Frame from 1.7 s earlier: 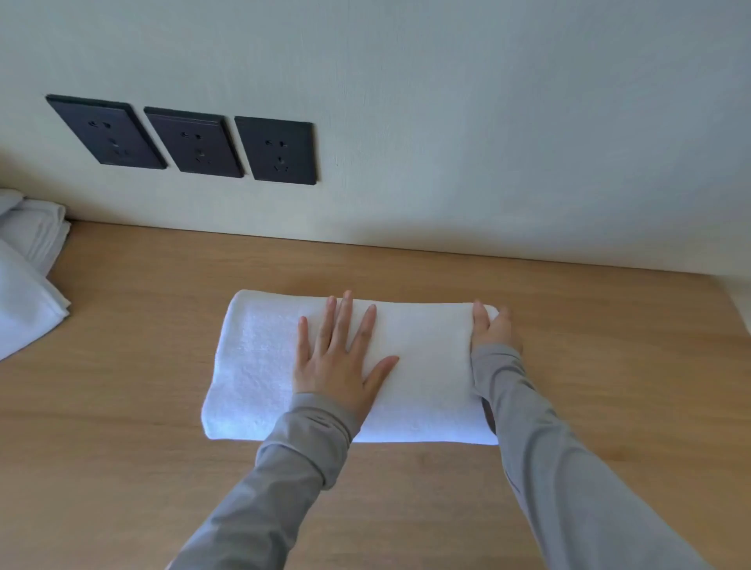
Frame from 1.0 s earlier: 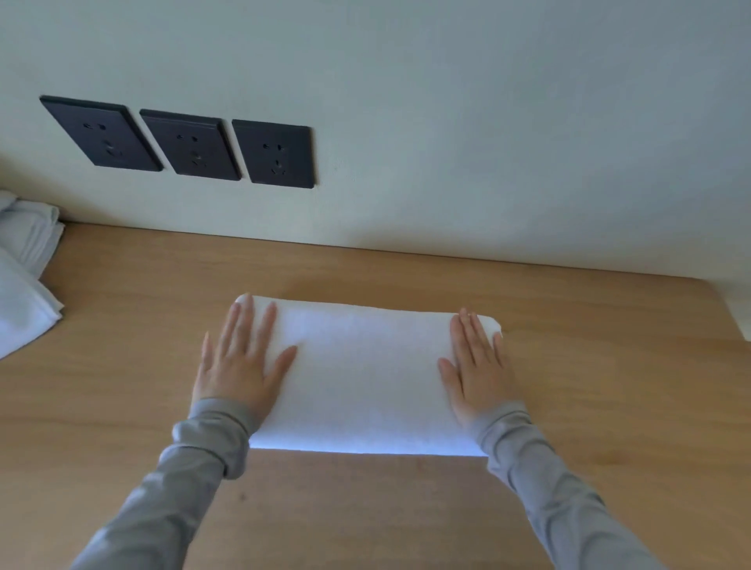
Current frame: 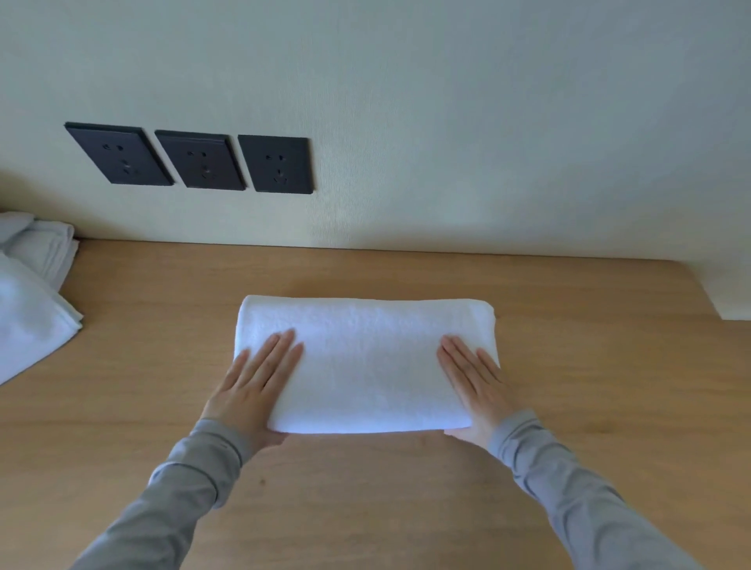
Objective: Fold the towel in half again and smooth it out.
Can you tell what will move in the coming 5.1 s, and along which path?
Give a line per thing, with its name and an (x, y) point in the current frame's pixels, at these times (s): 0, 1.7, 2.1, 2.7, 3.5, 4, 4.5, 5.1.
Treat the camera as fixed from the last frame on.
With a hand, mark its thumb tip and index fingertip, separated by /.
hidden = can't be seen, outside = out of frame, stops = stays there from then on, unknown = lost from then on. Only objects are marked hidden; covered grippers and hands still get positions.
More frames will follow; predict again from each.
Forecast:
folded white towel: (366, 364) (528, 359) (734, 268) (650, 300) (664, 290) (648, 293) (686, 291) (686, 291)
left hand: (279, 458)/(293, 350) (451, 353)/(445, 370) (663, 270)/(625, 284) (607, 296)/(569, 325) (560, 229)/(542, 249) (548, 232)/(543, 243) (664, 299)/(635, 273) (659, 240)/(639, 204)

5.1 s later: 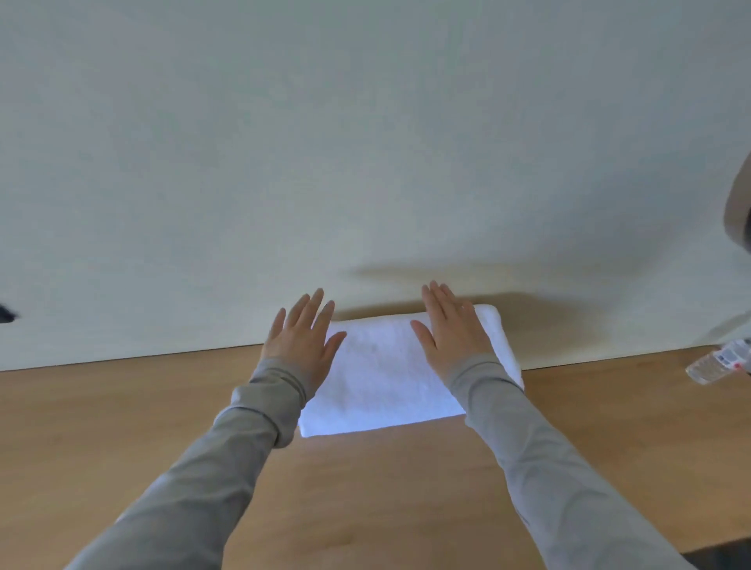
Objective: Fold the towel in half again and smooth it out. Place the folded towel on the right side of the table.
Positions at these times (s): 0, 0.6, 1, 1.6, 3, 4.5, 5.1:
left hand: (341, 328)/(330, 293) outside unknown
right hand: (416, 317)/(425, 283) outside unknown

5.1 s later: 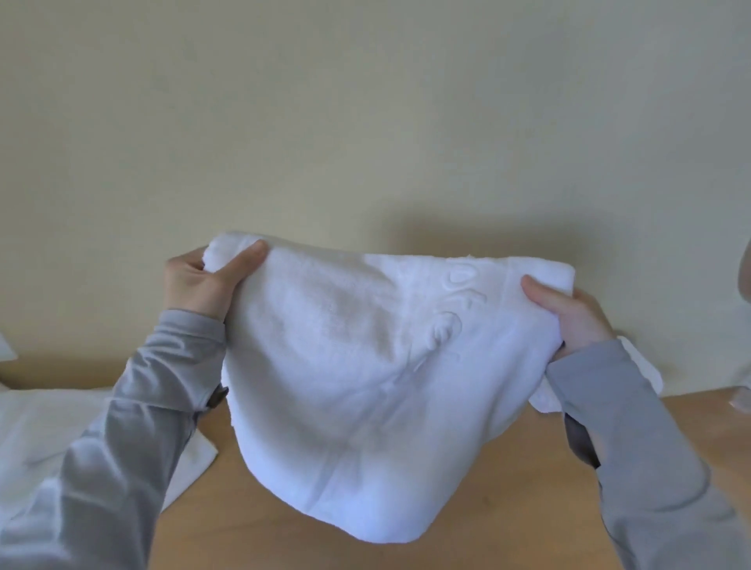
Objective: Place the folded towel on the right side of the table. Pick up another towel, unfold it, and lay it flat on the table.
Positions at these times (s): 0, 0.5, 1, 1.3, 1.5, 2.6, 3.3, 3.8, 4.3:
white towel with embossed Hotel logo: (387, 376) (401, 470) (397, 474) (400, 467) (410, 440) (385, 509) (423, 501) (421, 499) (394, 487)
left hand: (262, 245)/(228, 273) (353, 414)/(326, 400) (333, 476)/(298, 510) (334, 457)/(320, 469) (331, 413)/(316, 423) unknown
right hand: (517, 279)/(509, 279) (481, 455)/(486, 459) (491, 429)/(482, 446) (491, 421)/(490, 441) (489, 376)/(504, 392) (536, 487)/(554, 478) unknown

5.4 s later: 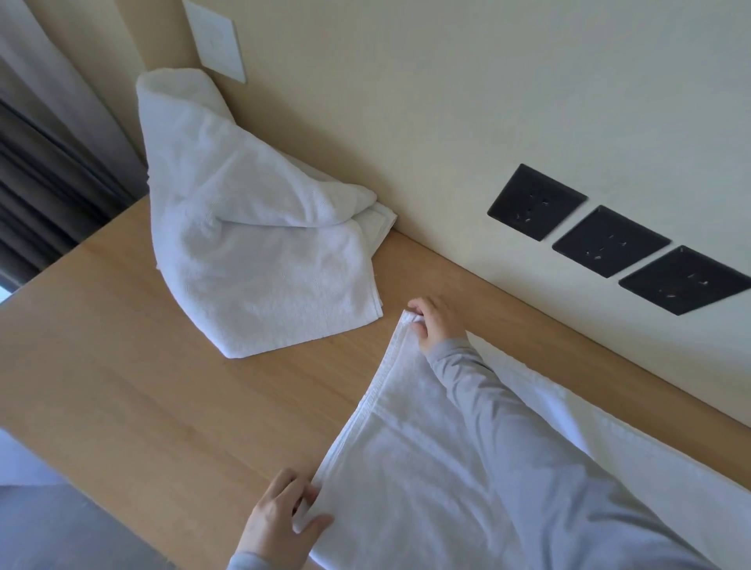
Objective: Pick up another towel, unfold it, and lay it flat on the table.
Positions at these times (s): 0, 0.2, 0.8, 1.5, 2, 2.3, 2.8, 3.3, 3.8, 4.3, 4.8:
white towel with embossed Hotel logo: (499, 482) (496, 481) (493, 485) (498, 518) (498, 507) (534, 520) stops
left hand: (331, 523)/(323, 483) (330, 525)/(324, 493) (320, 493)/(306, 501) (314, 473)/(303, 481) (294, 484)/(284, 493) (393, 481)/(375, 441) (384, 478)/(359, 424) (382, 476)/(356, 421) (383, 476)/(356, 422) (387, 481)/(357, 420) (448, 484)/(434, 438)
right hand: (418, 323)/(411, 310) (427, 314)/(424, 312) (415, 309)/(413, 305) (417, 305)/(424, 300) (413, 304)/(416, 300) (379, 400)/(361, 378) (420, 340)/(407, 313) (459, 418)/(451, 379) (388, 529)/(382, 470) (599, 447)/(617, 419) (446, 540)/(461, 497)

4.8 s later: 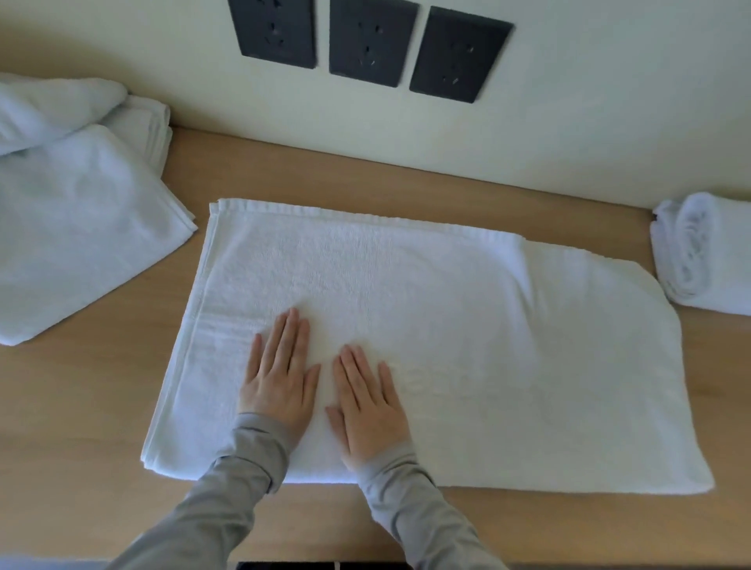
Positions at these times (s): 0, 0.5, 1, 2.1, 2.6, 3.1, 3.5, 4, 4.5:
left hand: (314, 357)/(298, 324) (316, 363)/(298, 323) (422, 356)/(396, 320) (446, 341)/(402, 319) (448, 348)/(423, 313) (451, 349)/(424, 314) (459, 349)/(426, 312) (551, 344)/(514, 304) (535, 359)/(501, 321)
right hand: (333, 404)/(342, 363) (516, 393)/(536, 357) (420, 423)/(412, 383) (482, 351)/(466, 316) (542, 271)/(543, 242) (535, 422)/(529, 381) (647, 403)/(654, 368) (670, 311)/(669, 299) (651, 319)/(662, 306)

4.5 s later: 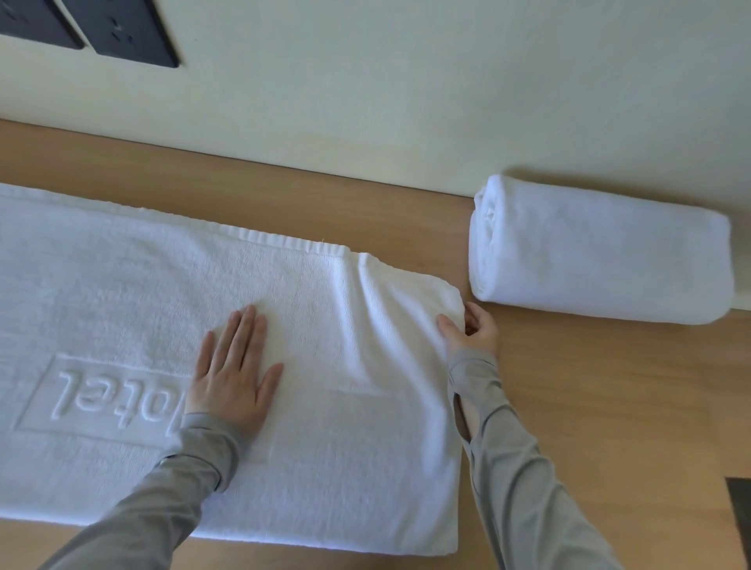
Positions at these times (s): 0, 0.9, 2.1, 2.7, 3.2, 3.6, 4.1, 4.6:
right hand: (440, 315)/(463, 301) (433, 273)/(401, 331) (452, 320)/(445, 292) (457, 278)/(462, 275) (370, 305)/(383, 289) (405, 292)/(406, 304) (400, 313)/(407, 303) (423, 291)/(421, 286)

